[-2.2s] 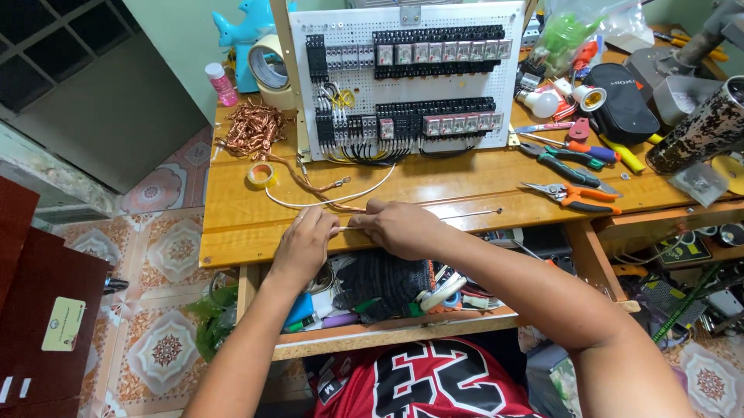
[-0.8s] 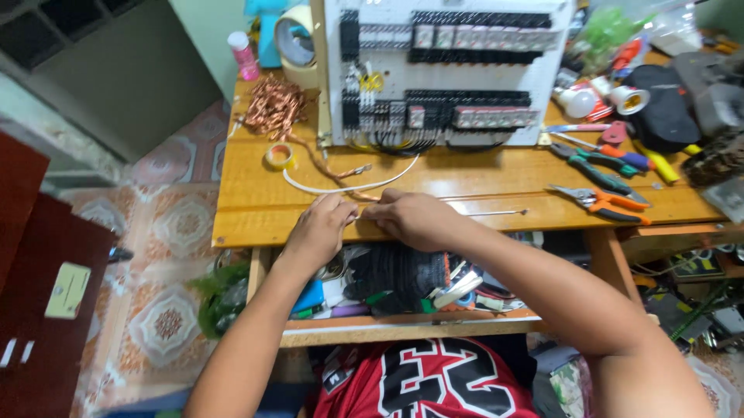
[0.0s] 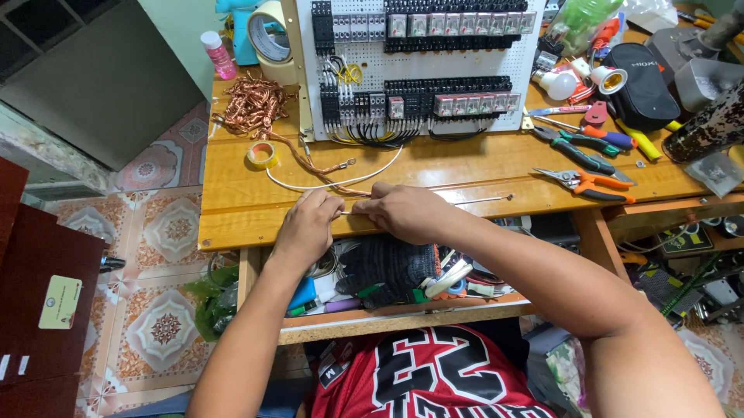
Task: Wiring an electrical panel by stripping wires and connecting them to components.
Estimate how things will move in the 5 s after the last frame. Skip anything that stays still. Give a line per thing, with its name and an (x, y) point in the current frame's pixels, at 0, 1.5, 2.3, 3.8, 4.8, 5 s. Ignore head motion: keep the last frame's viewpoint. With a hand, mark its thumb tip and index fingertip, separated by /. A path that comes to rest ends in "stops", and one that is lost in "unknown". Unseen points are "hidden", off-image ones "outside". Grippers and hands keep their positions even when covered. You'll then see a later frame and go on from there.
white wire with end terminal: (350, 214) (356, 213) (361, 212) (364, 212) (370, 212) (372, 212)
right hand: (375, 217)/(361, 213) (377, 218)/(366, 215) (391, 217)/(374, 212) (397, 219)/(386, 215) (406, 221)/(389, 216) (408, 220)/(391, 215)

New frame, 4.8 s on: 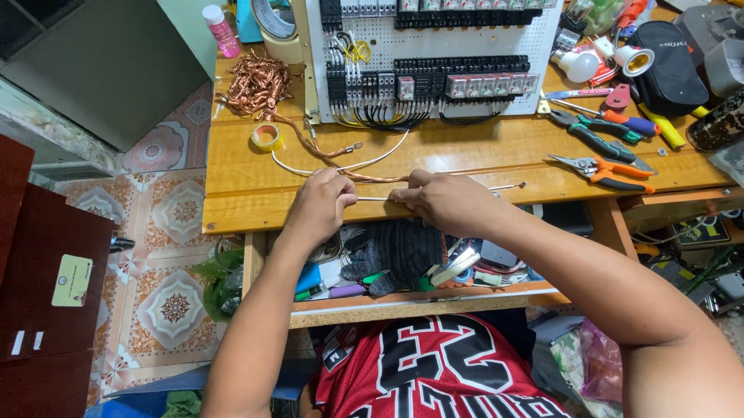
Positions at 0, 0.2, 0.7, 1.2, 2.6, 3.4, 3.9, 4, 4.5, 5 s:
white wire with end terminal: (377, 199) (378, 199) (381, 199) (386, 198) (406, 197) (412, 198) (424, 198) stops
left hand: (355, 196)/(349, 196) (355, 196)/(349, 197) (354, 197)/(350, 196) (353, 195)/(348, 196) (354, 196)/(349, 197) (367, 194)/(372, 189) (416, 201)/(409, 197) stops
right hand: (413, 209)/(396, 203) (416, 208)/(398, 202) (420, 208)/(401, 203) (428, 206)/(410, 201) (451, 204)/(431, 195) (451, 207)/(434, 198) (451, 204)/(436, 201) (450, 202)/(436, 200) (454, 203)/(435, 196) (457, 200)/(439, 196)

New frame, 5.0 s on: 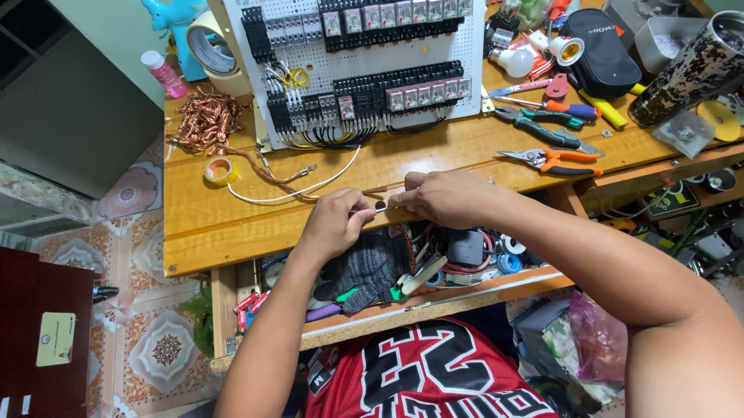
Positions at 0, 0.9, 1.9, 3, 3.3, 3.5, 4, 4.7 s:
white wire with end terminal: (381, 210) (383, 211) (388, 209) (396, 205) stops
left hand: (372, 212)/(366, 213) (369, 212)/(364, 215) (376, 211)/(372, 207) (392, 203)/(385, 204) (392, 203)/(385, 206) stops
right hand: (411, 209)/(396, 207) (416, 212)/(403, 211) (424, 209)/(406, 207) (428, 208)/(414, 207) (429, 207)/(414, 207) (431, 207)/(416, 207) (440, 210)/(423, 208) (429, 209)/(415, 207)

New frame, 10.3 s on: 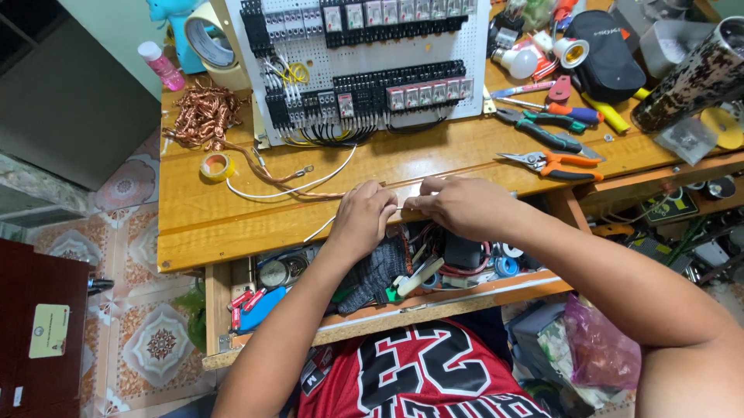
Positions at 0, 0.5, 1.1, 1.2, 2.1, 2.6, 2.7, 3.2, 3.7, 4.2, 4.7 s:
white wire with end terminal: (400, 208) (401, 208) (401, 204) (401, 204) (403, 203) (406, 203) (407, 203) (410, 201) (414, 202) (420, 201) (429, 201)
left hand: (393, 208)/(393, 206) (396, 206)/(392, 204) (397, 202)/(391, 203) (396, 202)/(391, 203) (396, 201)/(392, 202) (395, 200)/(392, 201) (395, 199)/(392, 201) (395, 200)/(391, 201) (395, 199)/(391, 202) (395, 201)/(390, 202) (419, 201)/(411, 199)
right hand: (427, 212)/(415, 210) (436, 211)/(420, 209) (430, 206)/(417, 204) (431, 207)/(415, 203) (439, 208)/(421, 207) (446, 206)/(427, 204) (448, 203)/(426, 202) (457, 202)/(435, 200) (465, 199)/(446, 198) (476, 199)/(463, 195) (476, 201)/(462, 196)

